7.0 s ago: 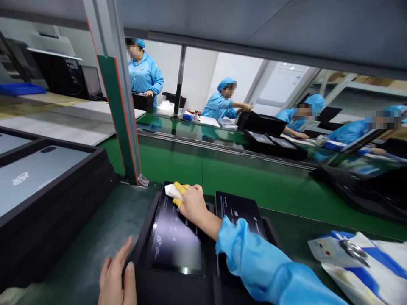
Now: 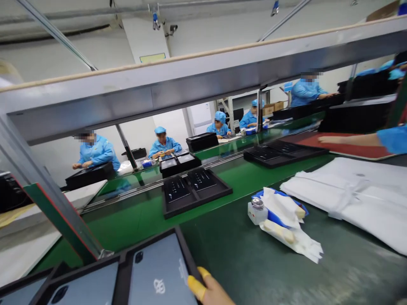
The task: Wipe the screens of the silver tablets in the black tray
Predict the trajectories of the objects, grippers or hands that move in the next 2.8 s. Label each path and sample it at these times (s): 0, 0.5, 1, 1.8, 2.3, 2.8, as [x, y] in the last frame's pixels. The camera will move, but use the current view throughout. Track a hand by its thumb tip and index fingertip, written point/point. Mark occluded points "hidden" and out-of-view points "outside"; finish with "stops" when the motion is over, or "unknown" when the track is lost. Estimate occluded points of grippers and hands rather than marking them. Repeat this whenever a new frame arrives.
black foam tray: hidden [184, 294] [187, 269] stops
silver tablet: hidden [149, 295] outside [152, 280] [153, 261] [158, 259]
silver tablet: hidden [217, 275] [216, 278] [233, 240] [216, 239] [203, 236]

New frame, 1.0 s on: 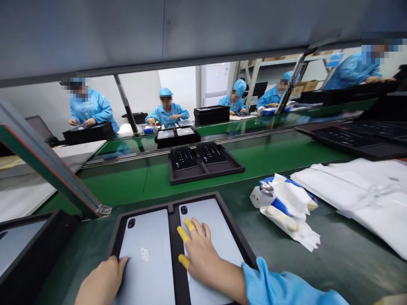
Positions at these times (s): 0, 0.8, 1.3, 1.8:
silver tablet: [145, 256] [148, 240] [150, 226] [156, 224]
silver tablet: [210, 246] [238, 221] [220, 218] [205, 211]
right hand: [180, 257]/[179, 228] [240, 222]/[239, 212] [219, 204]/[214, 200] [196, 193]/[202, 177]

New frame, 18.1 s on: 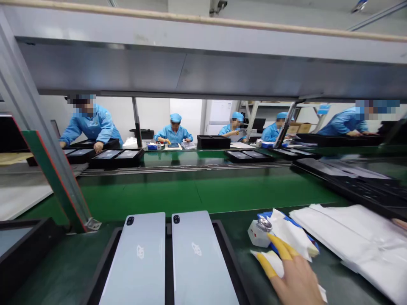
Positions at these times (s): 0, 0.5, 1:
white wiping cloth: [270, 263] [284, 274] [284, 274]
silver tablet: [139, 257] [144, 250] [149, 242]
silver tablet: [199, 256] [199, 250] [221, 236]
right hand: [264, 257]/[267, 243] [165, 274]/[171, 239] [223, 241]/[216, 211]

